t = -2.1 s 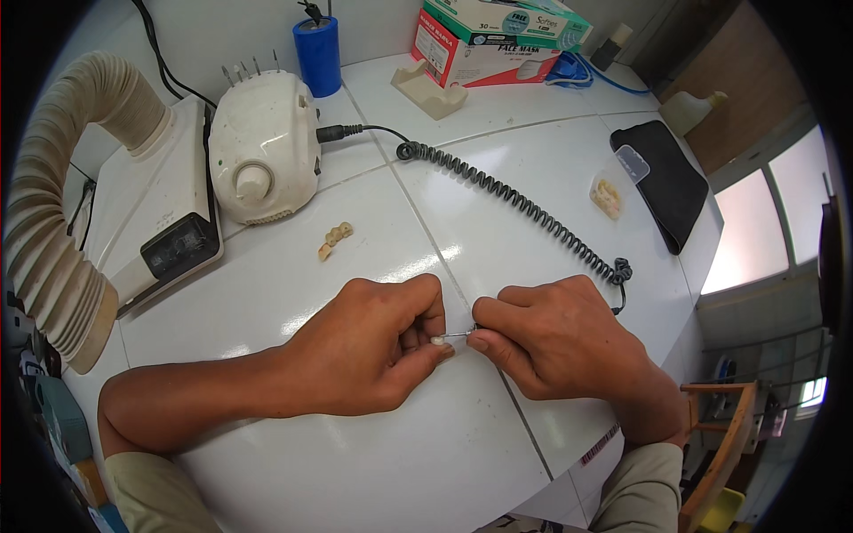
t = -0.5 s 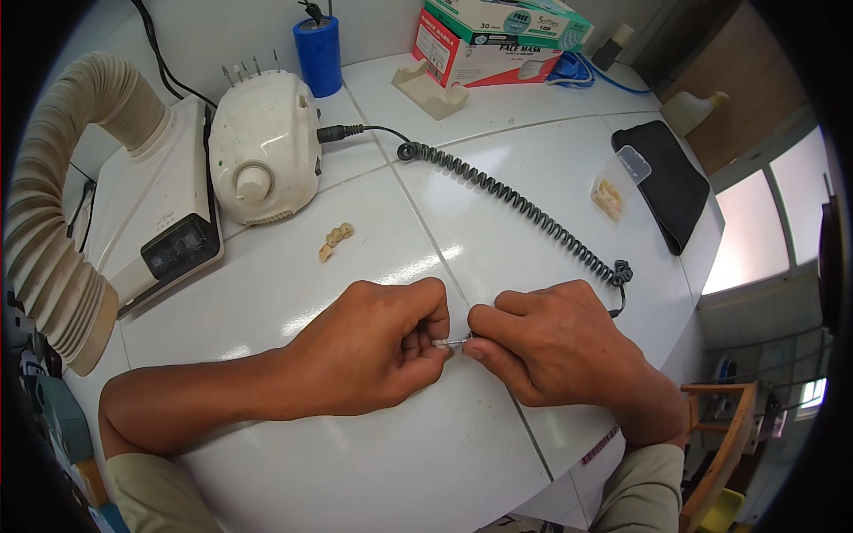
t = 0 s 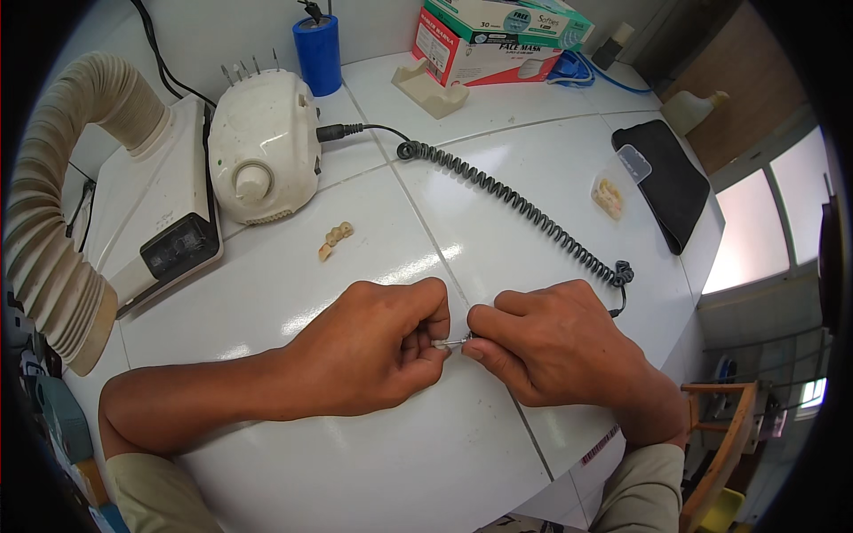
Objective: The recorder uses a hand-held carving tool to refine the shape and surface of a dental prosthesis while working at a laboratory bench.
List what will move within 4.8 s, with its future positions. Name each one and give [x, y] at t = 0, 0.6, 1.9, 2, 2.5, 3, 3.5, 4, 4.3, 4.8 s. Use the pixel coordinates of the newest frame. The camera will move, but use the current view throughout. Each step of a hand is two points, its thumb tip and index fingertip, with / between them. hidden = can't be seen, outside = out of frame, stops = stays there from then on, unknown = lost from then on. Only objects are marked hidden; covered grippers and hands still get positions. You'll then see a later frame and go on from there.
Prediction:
small white dental crown: [440, 344] [439, 343] [444, 338] [447, 338] [447, 328] [445, 326] [443, 331] [444, 326] [447, 331] [448, 333]
rotary carving handpiece with coiled cord: [469, 338] [471, 339] [480, 328] stops
left hand: [440, 356]/[425, 340] [439, 358]/[426, 340] [443, 354]/[431, 336] [444, 353]/[439, 336] [439, 340]/[452, 333] [437, 338]/[448, 325] [443, 345]/[452, 330] [442, 336]/[446, 322] [444, 341]/[445, 328] [444, 347]/[440, 335]
right hand: [468, 345]/[496, 339] [470, 345]/[497, 339] [484, 337]/[508, 334] stops

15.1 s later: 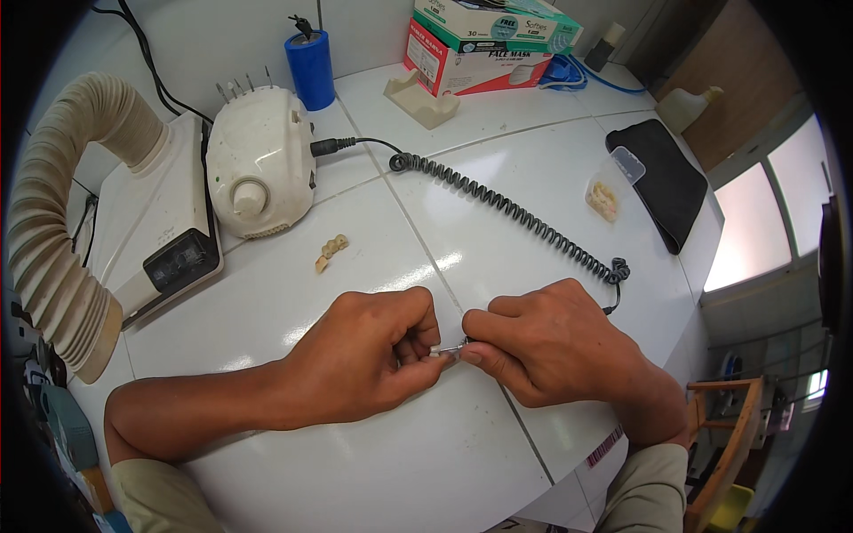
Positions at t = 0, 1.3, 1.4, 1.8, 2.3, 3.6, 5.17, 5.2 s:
rotary carving handpiece with coiled cord: [465, 344] [467, 342] [467, 342] [473, 334] [485, 326] [469, 330] stops
left hand: [440, 365]/[418, 349] [437, 363]/[428, 346] [437, 363]/[427, 347] [437, 352]/[442, 338] [438, 348]/[439, 331] [438, 353]/[431, 334] stops
right hand: [464, 352]/[491, 343] [465, 350]/[491, 342] [466, 348]/[491, 342] [471, 342]/[498, 338] [489, 334]/[512, 331] [466, 340]/[496, 337] stops

